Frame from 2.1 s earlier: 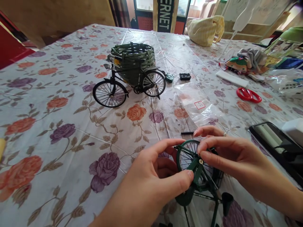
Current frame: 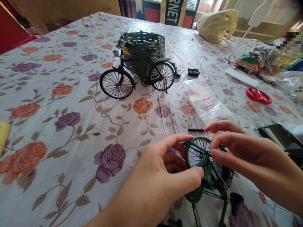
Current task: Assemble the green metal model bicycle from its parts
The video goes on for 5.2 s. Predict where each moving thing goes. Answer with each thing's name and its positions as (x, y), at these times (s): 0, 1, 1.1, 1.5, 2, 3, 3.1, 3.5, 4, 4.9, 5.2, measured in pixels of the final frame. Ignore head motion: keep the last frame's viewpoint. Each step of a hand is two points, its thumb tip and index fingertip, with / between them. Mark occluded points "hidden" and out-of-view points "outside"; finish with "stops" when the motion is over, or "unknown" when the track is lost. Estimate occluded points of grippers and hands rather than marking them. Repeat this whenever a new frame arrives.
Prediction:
green metal model bicycle: (204, 195) (192, 195) (191, 196) (190, 202) (192, 203) (188, 204) (189, 203) (189, 203) (189, 202) (187, 205) (176, 207)
left hand: (206, 172)/(199, 136) (199, 164)/(191, 139) (199, 166)/(190, 141) (197, 171)/(190, 142) (200, 177)/(192, 148) (196, 178)/(195, 144) (195, 178)/(195, 144) (196, 178)/(195, 144) (196, 177)/(197, 146) (197, 180)/(193, 147) (190, 181)/(188, 148)
right hand: (214, 156)/(213, 155) (218, 135)/(211, 136) (216, 136)/(208, 137) (205, 132)/(200, 135) (214, 145)/(208, 148) (208, 162)/(203, 166) (210, 162)/(204, 166) (214, 165)/(208, 169) (213, 166)/(207, 168) (208, 148)/(206, 150) (207, 144)/(199, 145)

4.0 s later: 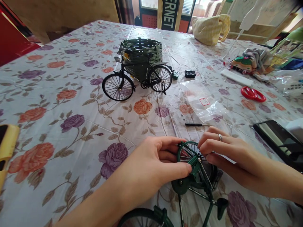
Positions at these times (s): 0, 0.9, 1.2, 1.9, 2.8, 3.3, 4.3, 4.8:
green metal model bicycle: (188, 192) (186, 195) (176, 196) (173, 201) stops
left hand: (193, 168)/(194, 142) (194, 171)/(191, 143) (188, 172)/(187, 144) (187, 178)/(191, 149) (184, 174)/(190, 145) (181, 174)/(187, 146) (182, 176)/(190, 161) (181, 176)/(191, 163)
right hand: (209, 159)/(204, 162) (205, 143)/(203, 145) (203, 140)/(197, 141) (203, 147)/(201, 149) (195, 161)/(193, 164) (192, 162)/(196, 166) (204, 166)/(199, 162) (211, 173)/(198, 167)

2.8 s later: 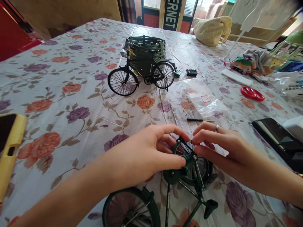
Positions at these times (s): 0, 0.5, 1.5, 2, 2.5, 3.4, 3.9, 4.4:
left hand: (186, 161)/(191, 137) (183, 161)/(189, 138) (184, 162)/(192, 151) (184, 162)/(192, 152) (185, 161)/(193, 151) (191, 153)/(202, 157) (190, 154)/(204, 155) (189, 154)/(205, 155)
right hand: (196, 150)/(195, 154) (193, 151)/(197, 156) (204, 156)/(200, 151) (211, 163)/(199, 155) (212, 168)/(201, 160) (213, 166)/(203, 160) (219, 148)/(211, 138) (196, 123)/(196, 124)

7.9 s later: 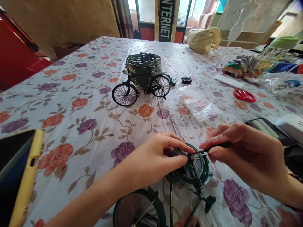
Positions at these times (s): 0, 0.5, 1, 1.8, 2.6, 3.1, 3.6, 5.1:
green metal model bicycle: (177, 186) (176, 187) (177, 187) (176, 187) (176, 187) (175, 191) (175, 196) (181, 152)
small black-handled screwdriver: (211, 148) (211, 151) (211, 151) (210, 149) (215, 154) (202, 155) (202, 154) hidden
left hand: (186, 159)/(198, 154) (186, 160)/(198, 153) (187, 161)/(198, 155) (187, 160)/(198, 155) (189, 162)/(189, 144) (193, 164)/(191, 145) (193, 168)/(190, 144) (191, 153)/(174, 127)
right hand: (209, 155)/(212, 147) (218, 152)/(209, 146) (207, 157)/(210, 146) (213, 156)/(218, 148) (241, 164)/(233, 165) (211, 151)/(210, 154) (208, 151)/(210, 150) (252, 126)/(236, 124)

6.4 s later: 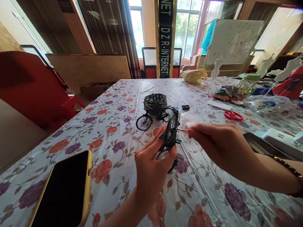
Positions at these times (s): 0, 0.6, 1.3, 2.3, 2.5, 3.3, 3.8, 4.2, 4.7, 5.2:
green metal model bicycle: (170, 140) (170, 138) (167, 137) (168, 138) (169, 138) (167, 137) (167, 134) (171, 138) stops
left hand: (174, 148)/(173, 135) (171, 149)/(169, 129) (167, 150)/(165, 131) (167, 149)/(166, 131) (168, 149)/(167, 130) (167, 149)/(165, 129) (169, 145)/(166, 128) (174, 146)/(169, 129) (174, 148)/(172, 135) (175, 147)/(172, 134)
right hand: (192, 136)/(198, 146) (196, 142)/(195, 140) (189, 130)/(198, 145) (186, 134)/(198, 145) (188, 132)/(198, 144) (185, 133)/(196, 144) (191, 130)/(195, 140) (195, 140)/(193, 137) (196, 139)/(191, 135) (196, 139)/(192, 134)

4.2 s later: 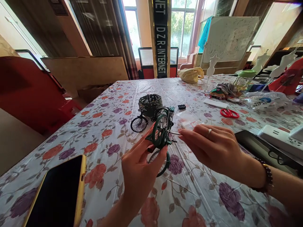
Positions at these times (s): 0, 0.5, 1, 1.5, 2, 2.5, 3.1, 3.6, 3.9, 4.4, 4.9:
green metal model bicycle: (162, 140) (162, 141) (163, 140) (163, 139) (162, 140) (162, 139) (162, 139) (163, 141) (162, 143) (162, 148) (162, 152)
small black-handled screwdriver: (179, 134) (179, 134) (179, 134) (179, 135) (178, 137) (177, 136) (178, 139) (178, 136) (178, 140) stops
left hand: (165, 149)/(159, 131) (166, 151)/(163, 137) (166, 150)/(163, 136) (165, 151)/(164, 135) (164, 150)/(159, 130) (166, 150)/(160, 132) (164, 151)/(160, 130) (164, 151)/(161, 130) (142, 134)/(155, 127) (157, 140)/(156, 137) (156, 140)/(159, 142)
right hand: (186, 141)/(184, 138) (187, 141)/(182, 137) (187, 141)/(183, 136) (187, 142)/(181, 136) (184, 145)/(180, 136) (185, 144)/(180, 137) (185, 147)/(180, 139) (183, 144)/(180, 142) (184, 148)/(182, 145) (184, 147)/(179, 143) (183, 146)/(179, 142)

